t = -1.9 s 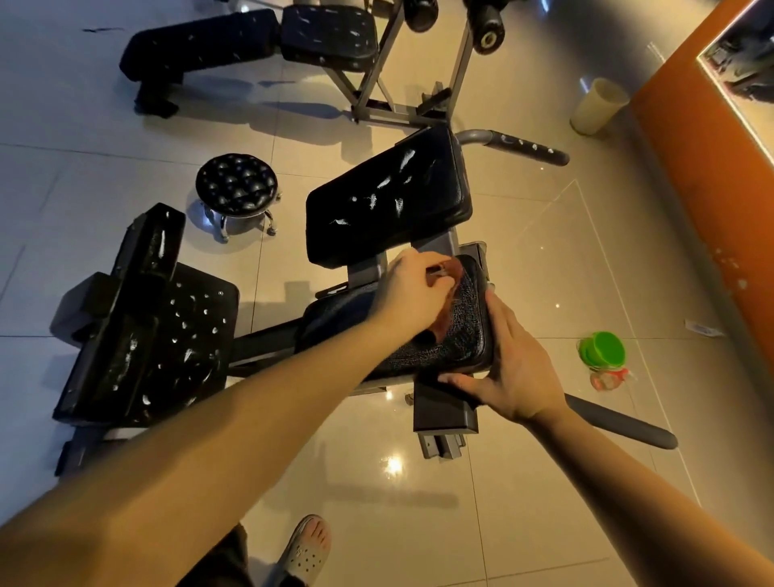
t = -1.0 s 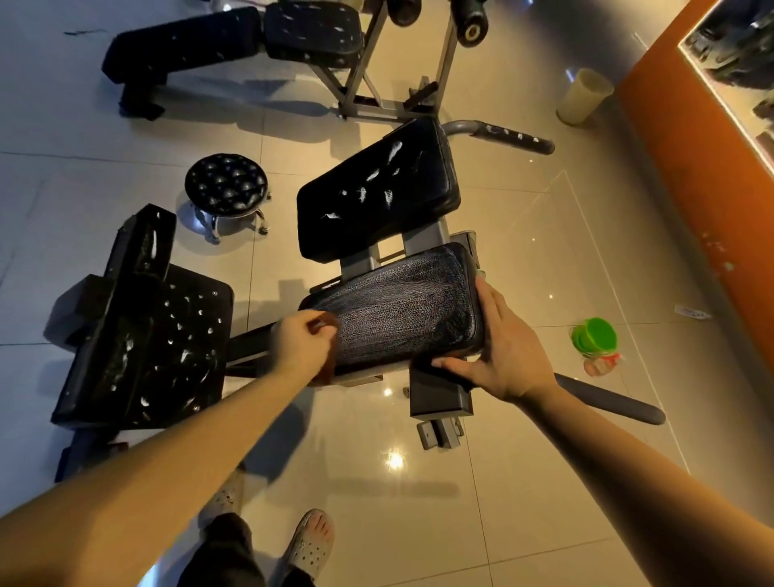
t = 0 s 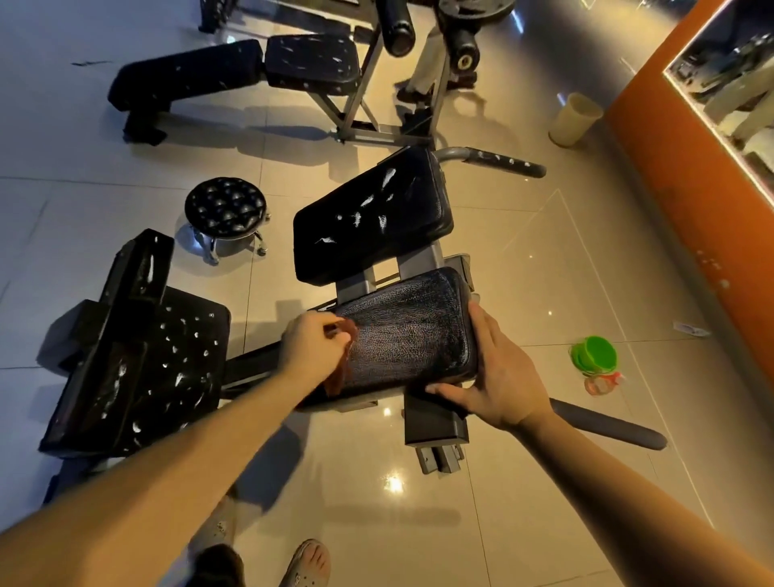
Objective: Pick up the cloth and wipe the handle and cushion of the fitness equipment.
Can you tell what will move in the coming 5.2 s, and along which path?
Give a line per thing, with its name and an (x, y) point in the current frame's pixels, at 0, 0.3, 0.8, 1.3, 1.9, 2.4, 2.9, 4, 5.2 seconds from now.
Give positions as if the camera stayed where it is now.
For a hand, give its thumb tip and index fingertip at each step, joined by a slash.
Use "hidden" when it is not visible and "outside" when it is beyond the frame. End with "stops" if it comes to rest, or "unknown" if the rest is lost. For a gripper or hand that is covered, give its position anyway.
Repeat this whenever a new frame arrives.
reddish-brown cloth: (341, 357) (436, 342) (420, 300) (420, 304) (415, 290) (354, 336) (296, 381) (335, 351) (323, 381)
left hand: (350, 334)/(347, 322) (443, 317)/(447, 302) (428, 278)/(432, 266) (434, 279)/(439, 268) (415, 292)/(420, 277) (355, 315)/(355, 307) (297, 360)/(295, 351) (337, 325)/(337, 319) (334, 357)/(330, 343)

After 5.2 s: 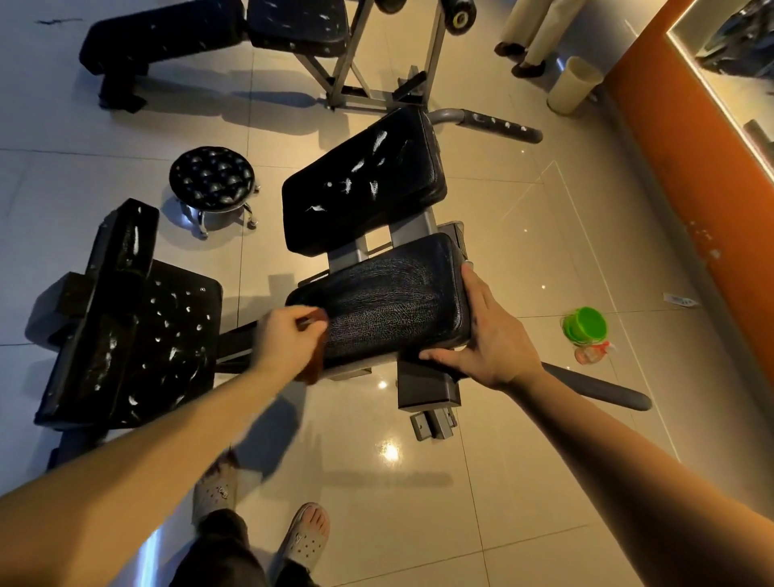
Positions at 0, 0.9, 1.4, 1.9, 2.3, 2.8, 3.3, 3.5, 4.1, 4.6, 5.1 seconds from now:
reddish-brown cloth: (316, 349) (388, 283) (408, 267) (416, 266) (348, 321) (323, 350) (357, 321) (333, 316) (384, 296) (396, 282) (396, 330)
left hand: (326, 325)/(322, 311) (394, 259)/(389, 242) (416, 237)/(413, 222) (423, 234)/(421, 220) (355, 294)/(354, 280) (326, 328)/(323, 314) (357, 296)/(358, 284) (336, 291)/(340, 286) (387, 290)/(390, 279) (397, 279)/(403, 265) (399, 307)/(398, 289)

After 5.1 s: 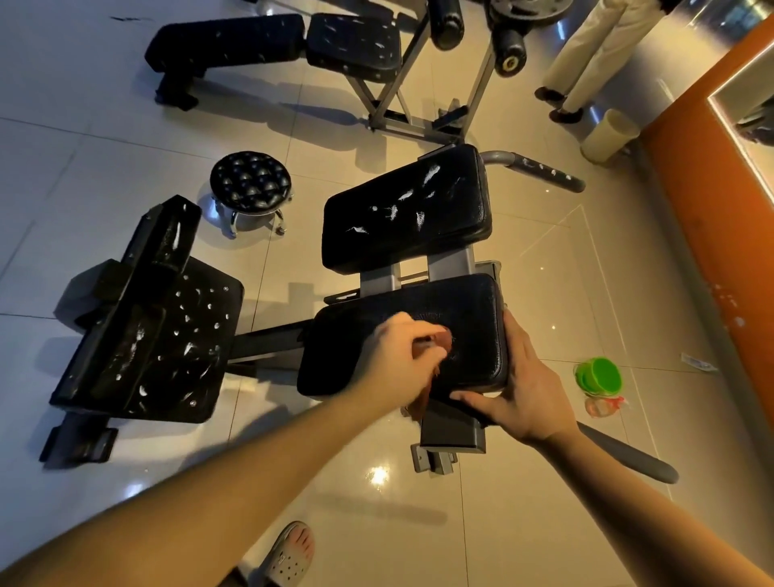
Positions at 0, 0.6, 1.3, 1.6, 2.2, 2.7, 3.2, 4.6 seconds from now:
reddish-brown cloth: (431, 366) (386, 376) (332, 351) (422, 350) (367, 330) (429, 312) (447, 343) (367, 354)
left hand: (436, 343)/(437, 324) (388, 361)/(392, 344) (347, 322)/(351, 317) (429, 324)/(432, 309) (378, 303)/(382, 300) (434, 274)/(430, 265) (459, 317)/(464, 302) (361, 330)/(361, 312)

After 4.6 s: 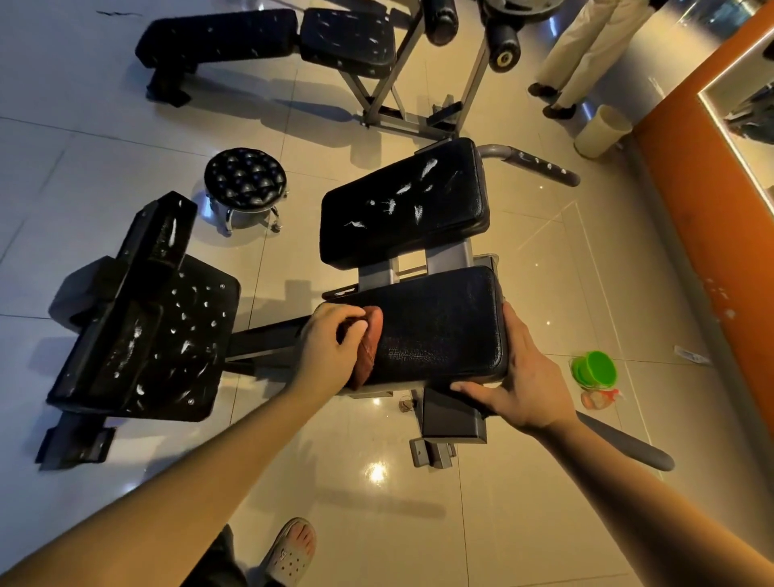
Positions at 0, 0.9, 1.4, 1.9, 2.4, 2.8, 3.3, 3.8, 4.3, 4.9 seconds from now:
reddish-brown cloth: (368, 346) (336, 306) (362, 302) (411, 330) (442, 326) (468, 363) (483, 346) (495, 273) (483, 253) (475, 269)
left hand: (361, 323)/(361, 305) (329, 304)/(327, 290) (352, 300)/(352, 283) (399, 326)/(403, 310) (431, 319)/(434, 300) (452, 365)/(460, 342) (468, 347)/(476, 327) (488, 265)/(487, 251) (476, 245)/(489, 240) (474, 263)/(484, 263)
right hand: (455, 382)/(500, 296) (454, 381)/(497, 298) (455, 381)/(498, 297) (454, 380)/(497, 295) (453, 379)/(496, 294) (454, 379)/(502, 294) (458, 376)/(505, 295) (462, 377)/(515, 295) (468, 289)/(493, 292) (465, 289)/(491, 290)

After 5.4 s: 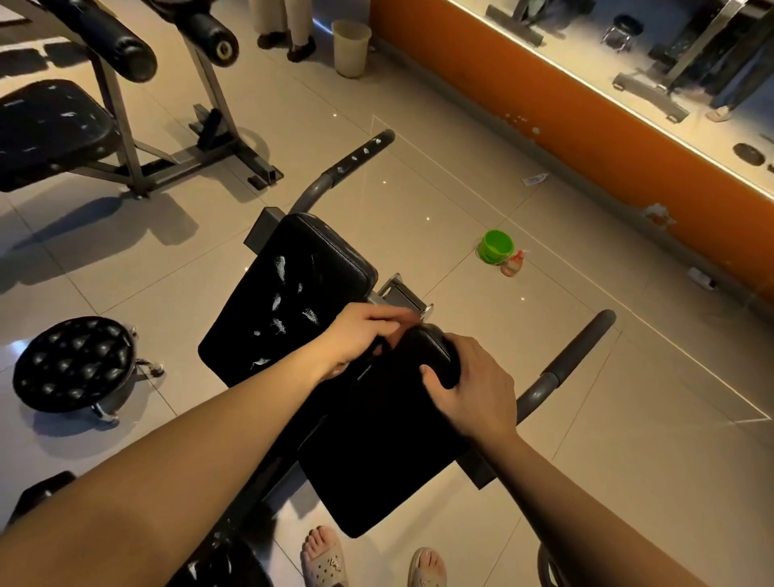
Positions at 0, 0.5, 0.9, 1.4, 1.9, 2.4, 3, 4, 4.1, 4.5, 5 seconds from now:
reddish-brown cloth: (397, 332) (370, 365) (385, 348) (316, 420) (298, 459) (327, 514) (373, 558) (548, 504) (608, 509) (745, 440) outside
left hand: (390, 333)/(410, 318) (370, 356)/(381, 344) (387, 337)/(393, 324) (314, 417)/(325, 404) (292, 448)/(301, 436) (318, 497)/(314, 483) (353, 548)/(362, 538) (562, 445)/(547, 478) (635, 468)/(603, 463) (740, 383)/(747, 399) outside
right hand: (425, 363)/(439, 336) (424, 364)/(441, 338) (422, 366)/(441, 337) (391, 439)/(393, 402) (386, 441)/(392, 404) (388, 439)/(393, 400) (389, 440)/(394, 401) (577, 460)/(570, 462) (625, 447)/(612, 449) outside/(736, 428) outside

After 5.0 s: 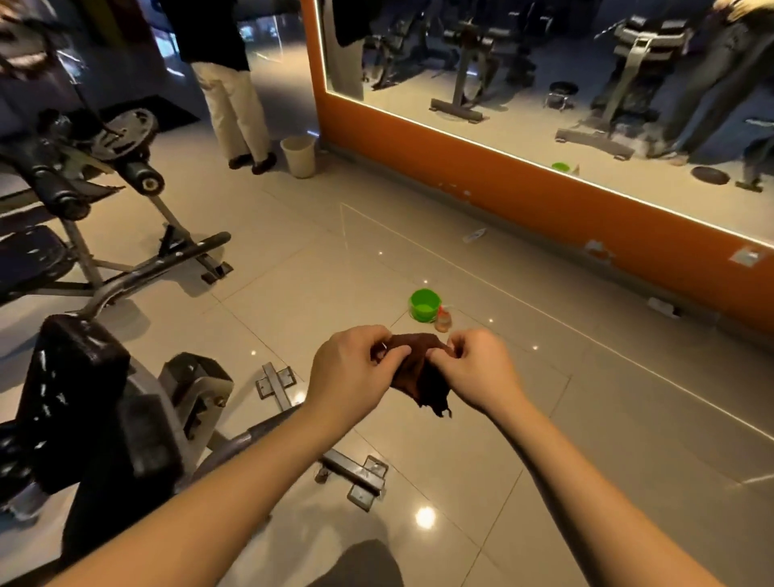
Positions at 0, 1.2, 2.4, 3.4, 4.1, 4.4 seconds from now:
reddish-brown cloth: (420, 368) (308, 228) (102, 304) (101, 314) (88, 313) (95, 312)
left hand: (406, 346)/(393, 357) (308, 232)/(303, 238) (103, 358)/(83, 370) (103, 360)/(81, 371) (102, 355)/(85, 375) (103, 357)/(85, 379)
right hand: (431, 352)/(453, 369) (301, 210)/(297, 217) (69, 298)/(68, 301) (86, 311)/(85, 314) (64, 298)/(63, 303) (69, 300)/(69, 304)

